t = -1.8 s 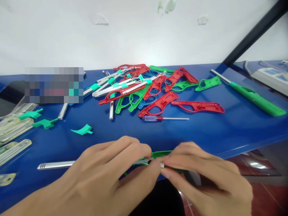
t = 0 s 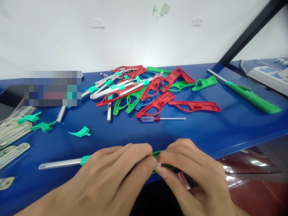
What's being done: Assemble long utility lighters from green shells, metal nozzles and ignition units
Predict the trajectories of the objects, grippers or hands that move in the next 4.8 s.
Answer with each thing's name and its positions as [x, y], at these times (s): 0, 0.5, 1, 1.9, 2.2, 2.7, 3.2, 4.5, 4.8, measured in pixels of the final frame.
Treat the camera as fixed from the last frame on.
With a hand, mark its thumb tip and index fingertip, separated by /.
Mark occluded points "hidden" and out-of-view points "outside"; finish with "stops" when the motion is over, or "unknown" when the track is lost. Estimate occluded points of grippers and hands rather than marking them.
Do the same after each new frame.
green lighter shell half: [156, 155] [154, 170] [153, 170] [157, 154] [153, 173] [154, 172] [155, 171] stops
left hand: [134, 177]/[155, 166] [129, 173]/[150, 160] [131, 170]/[148, 159] [133, 170]/[150, 162] [129, 177]/[149, 164] [127, 185]/[151, 168] [128, 184]/[152, 169] [129, 191]/[151, 170] [125, 202]/[149, 168]
right hand: [160, 163]/[158, 166] [162, 160]/[158, 164] [163, 160]/[158, 163] [160, 161]/[158, 165] [162, 164]/[159, 168] [161, 162]/[158, 163] [162, 159]/[157, 164] [163, 157]/[157, 163] [163, 157]/[158, 162]

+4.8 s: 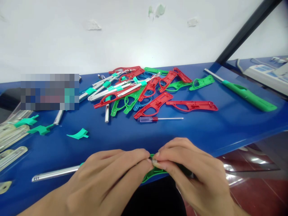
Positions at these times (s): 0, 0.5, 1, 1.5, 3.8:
green lighter shell half: [154, 171] [153, 172] [151, 168] [152, 166] [146, 161]
metal nozzle with wired igniter: [79, 168] [78, 168] [63, 171] [82, 152] [98, 142]
left hand: [123, 204]/[146, 169] [126, 196]/[147, 172] [146, 158]/[151, 161] [149, 160]/[154, 159] [126, 161]/[126, 166]
right hand: [161, 157]/[156, 163] [159, 166]/[156, 162] [161, 165]/[156, 161] [158, 161]/[154, 159] [159, 157]/[154, 158]

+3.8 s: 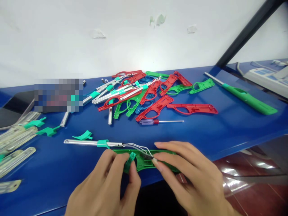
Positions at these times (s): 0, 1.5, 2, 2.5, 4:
green lighter shell half: [148, 162] [147, 157] [150, 155] [144, 158] [144, 158]
metal nozzle with wired igniter: [103, 143] [110, 137] [112, 137] [107, 137] [102, 144]
teal plastic trigger: [131, 160] [133, 156] [131, 152] [130, 149] [143, 157]
left hand: [128, 162]/[129, 167] [124, 166]/[123, 160] unknown
right hand: [160, 159]/[155, 159] [164, 151]/[163, 154] [166, 150]/[164, 154] [161, 154]/[159, 156] [160, 153]/[158, 159]

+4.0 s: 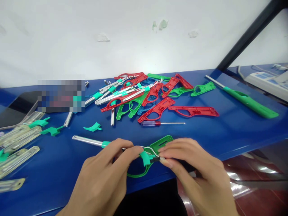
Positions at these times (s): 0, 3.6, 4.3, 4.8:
green lighter shell half: [151, 157] [165, 196] [151, 184] [155, 152]
metal nozzle with wired igniter: [105, 144] [97, 157] [79, 166] [64, 173]
teal plastic trigger: [145, 158] hidden [142, 147] [139, 147]
right hand: [162, 155]/[160, 160] [157, 162]/[152, 160] [164, 144]/[169, 158] [165, 130]/[165, 131]

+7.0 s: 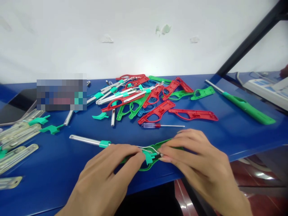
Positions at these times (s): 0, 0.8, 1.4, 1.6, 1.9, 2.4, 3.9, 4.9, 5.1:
metal nozzle with wired igniter: [104, 144] [103, 149] [103, 151] [102, 151] [102, 150] [102, 151] [102, 148] stops
left hand: [118, 165]/[142, 157] [131, 167]/[147, 158] [135, 167]/[149, 162] [137, 162]/[150, 160] [139, 162]/[150, 160] [139, 163]/[148, 162] [128, 168]/[146, 158] [137, 166]/[149, 161] [139, 166]/[150, 161]
right hand: [167, 154]/[161, 158] [165, 157]/[157, 156] [163, 162]/[160, 157] [163, 163]/[160, 157] [162, 163]/[159, 156] [163, 161]/[158, 155] [161, 152]/[157, 154] [161, 160]/[155, 153] [160, 161]/[155, 154]

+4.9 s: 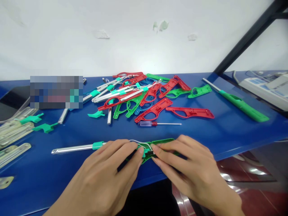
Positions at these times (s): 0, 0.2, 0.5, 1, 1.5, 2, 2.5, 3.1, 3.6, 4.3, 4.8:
green lighter shell half: [149, 150] [149, 150] [148, 150] [149, 150] [148, 150] [148, 150] [149, 151] [148, 151] [145, 153] [141, 157] [142, 155]
metal nozzle with wired igniter: [98, 145] [98, 145] [98, 145] [98, 144] [97, 144] [98, 143] [97, 142] [97, 143] [94, 143] stops
teal plastic trigger: [145, 152] [145, 152] [145, 153] [145, 152] [142, 152] [144, 153] [143, 154] [142, 155] [139, 157] stops
left hand: [132, 164]/[145, 159] [134, 164]/[146, 159] [133, 160]/[145, 159] [136, 158]/[148, 155] [136, 155]/[145, 145] [135, 158]/[145, 155] [130, 169]/[144, 157] [128, 168]/[141, 159] [123, 170]/[137, 160] [122, 179]/[135, 163] [115, 168]/[135, 157]
right hand: [157, 158]/[152, 151] [156, 158]/[151, 151] [156, 159]/[152, 152] [155, 159]/[152, 152] [156, 159]/[152, 152] [155, 159]/[152, 152] [156, 161]/[149, 153] [157, 161]/[149, 152] [162, 158]/[146, 155] [163, 168]/[144, 154] [162, 161]/[144, 155]

